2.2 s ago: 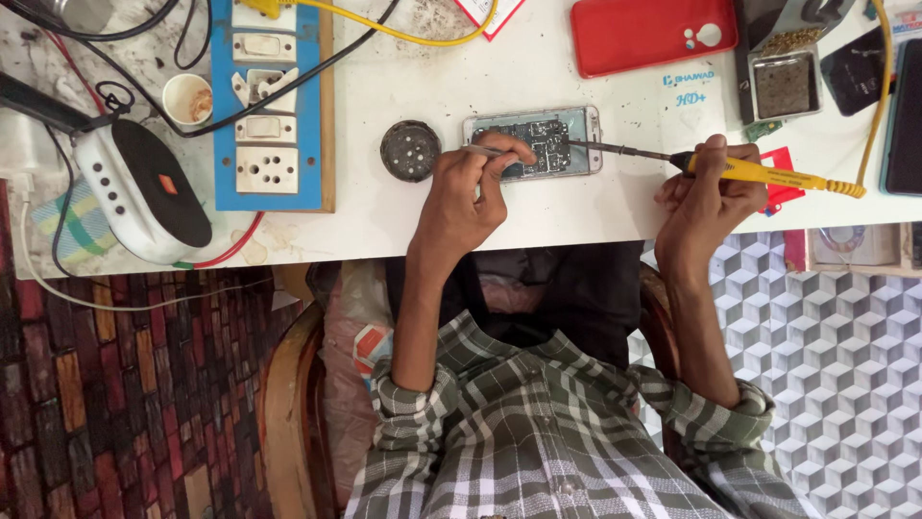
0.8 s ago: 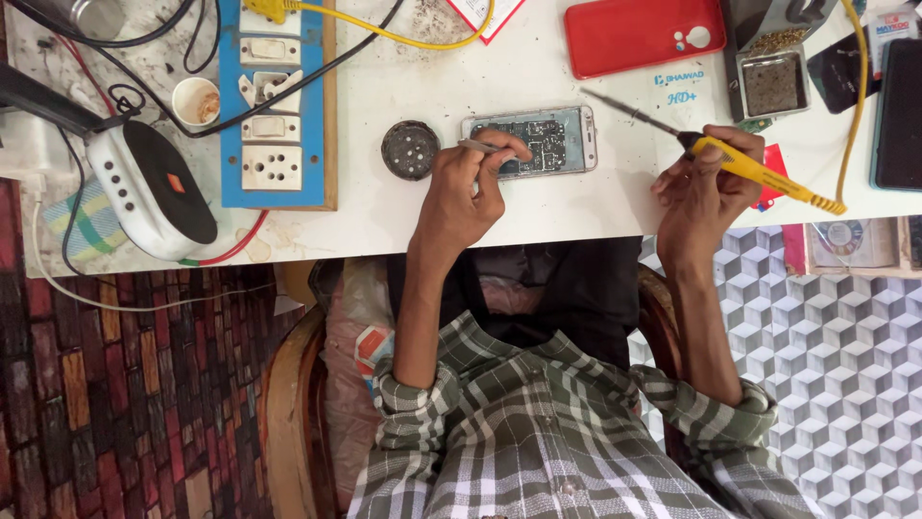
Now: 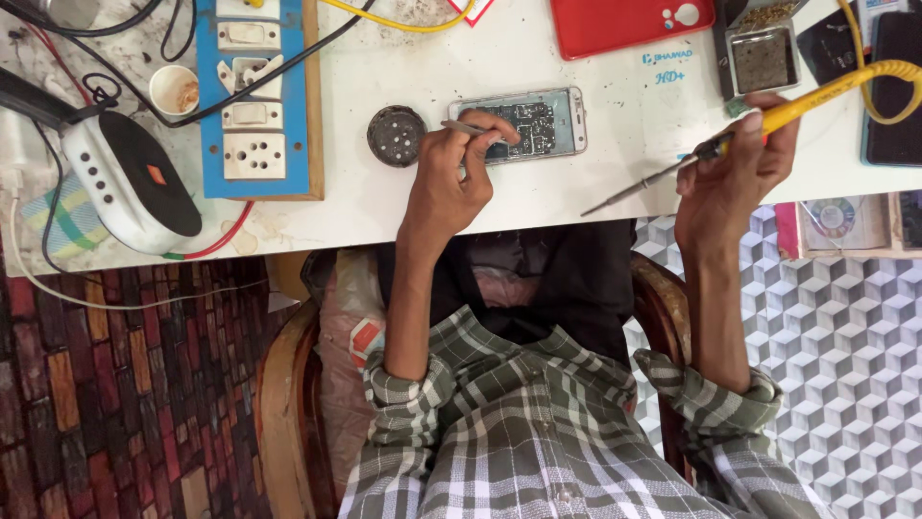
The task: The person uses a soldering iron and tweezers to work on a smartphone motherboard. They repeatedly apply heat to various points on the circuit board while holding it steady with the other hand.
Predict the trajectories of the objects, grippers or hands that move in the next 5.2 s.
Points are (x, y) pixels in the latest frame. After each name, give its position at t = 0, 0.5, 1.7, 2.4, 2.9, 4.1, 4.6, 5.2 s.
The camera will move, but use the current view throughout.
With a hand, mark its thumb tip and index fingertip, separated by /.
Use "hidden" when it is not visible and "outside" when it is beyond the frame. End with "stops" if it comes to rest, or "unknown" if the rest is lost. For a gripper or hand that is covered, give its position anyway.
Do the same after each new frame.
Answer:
yellow soldering iron: (752, 127) (708, 120) (723, 124) (713, 118) stops
right hand: (760, 116)/(744, 113) (715, 92)/(701, 111) (725, 95)/(710, 121) (713, 90)/(702, 115) (709, 89)/(698, 121) (714, 91)/(703, 120) (716, 97)/(712, 122) (711, 91)/(698, 120)

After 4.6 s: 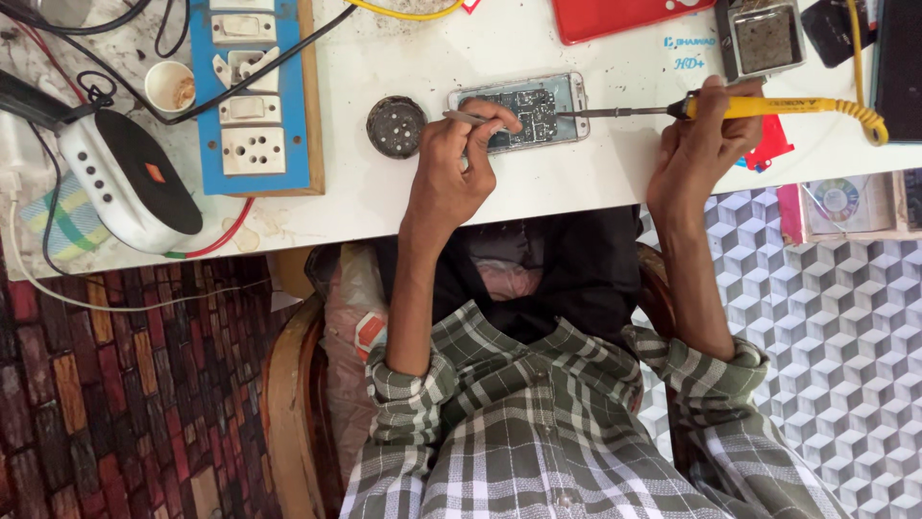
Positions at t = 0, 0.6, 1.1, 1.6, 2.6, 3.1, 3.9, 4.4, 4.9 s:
yellow soldering iron: (720, 108) (715, 103) (712, 105) (705, 104) (699, 101) (701, 100) (702, 105) (701, 103) (694, 104)
right hand: (721, 81)/(716, 107) (715, 74)/(702, 105) (708, 78)/(698, 103) (699, 77)/(691, 105) (691, 72)/(684, 103) (691, 73)/(683, 104) (687, 78)/(681, 110) (687, 75)/(681, 108) (673, 77)/(671, 106)

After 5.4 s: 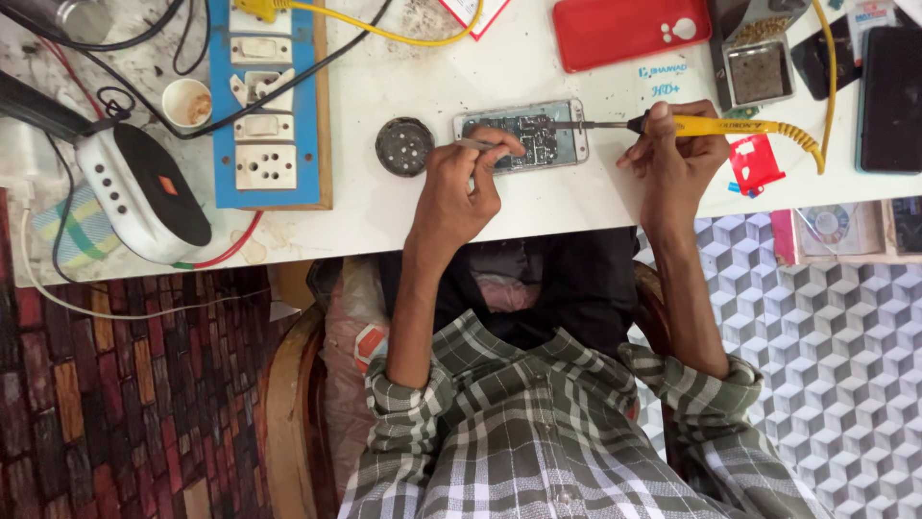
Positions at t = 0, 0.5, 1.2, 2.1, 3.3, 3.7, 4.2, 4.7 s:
yellow soldering iron: (683, 125) (678, 129) (679, 131) (671, 162) (663, 182) (653, 186) stops
right hand: (663, 102)/(660, 122) (653, 104)/(657, 126) (655, 109)/(659, 126) (646, 136)/(658, 147) (631, 153)/(637, 158) (625, 157)/(631, 160) (629, 156)/(638, 161) (628, 160)/(636, 167)

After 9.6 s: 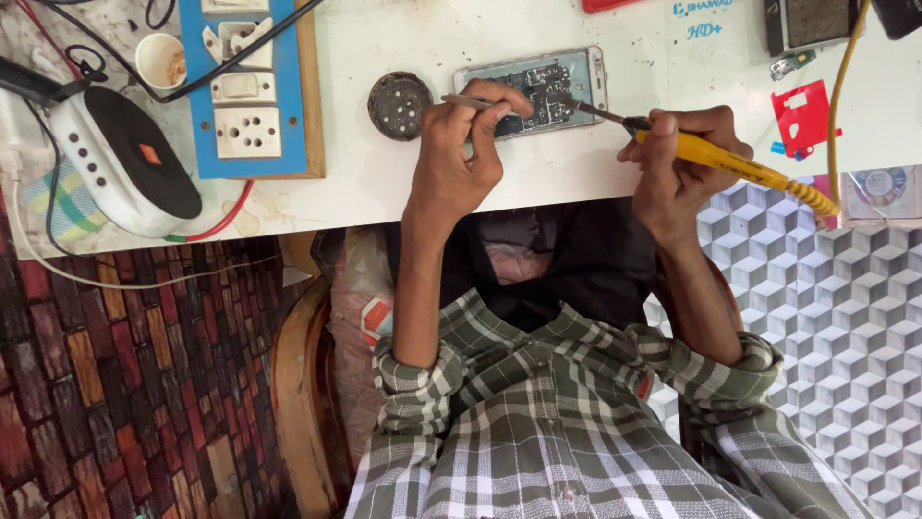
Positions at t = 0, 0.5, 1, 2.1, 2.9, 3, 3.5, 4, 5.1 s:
yellow soldering iron: (693, 148) (705, 113) (737, 118) (712, 110) (703, 116) (704, 116) (704, 113) (700, 125) (696, 128)
metal tweezers: (480, 104) (481, 100) (457, 101) (471, 115) (458, 114) stops
opened smartphone with exposed motherboard: (530, 94) (533, 100) (524, 109) (533, 112) stops
left hand: (496, 104)/(513, 108) (499, 100)/(513, 104) (466, 96)/(488, 95) (486, 117)/(496, 113) (474, 111)/(491, 106) (467, 108)/(488, 103) (474, 113)/(488, 110) stops
right hand: (664, 116)/(665, 127) (666, 103)/(685, 90) (725, 103)/(716, 104) (694, 84)/(685, 98) (687, 88)/(683, 107) (687, 88)/(685, 106) (689, 84)/(685, 100) (688, 96)/(684, 112) (680, 101)/(673, 117)

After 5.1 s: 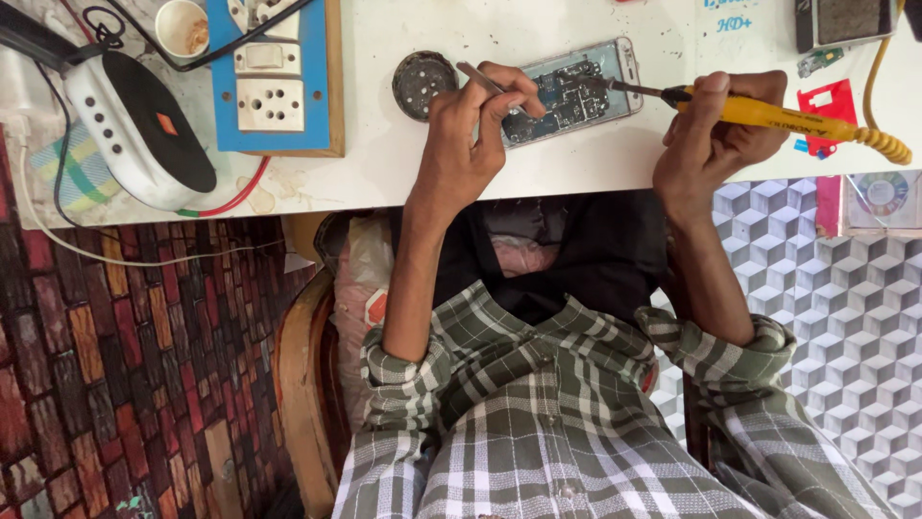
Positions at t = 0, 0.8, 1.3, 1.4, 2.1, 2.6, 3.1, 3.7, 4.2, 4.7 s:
right hand: (722, 80)/(711, 99) (730, 78)/(719, 94) (732, 75)/(721, 93) (740, 80)/(726, 96) (731, 90)/(721, 102) (739, 86)/(727, 100) (735, 85)/(720, 101) (733, 77)/(721, 95) (737, 92)/(725, 105) (729, 78)/(717, 99)

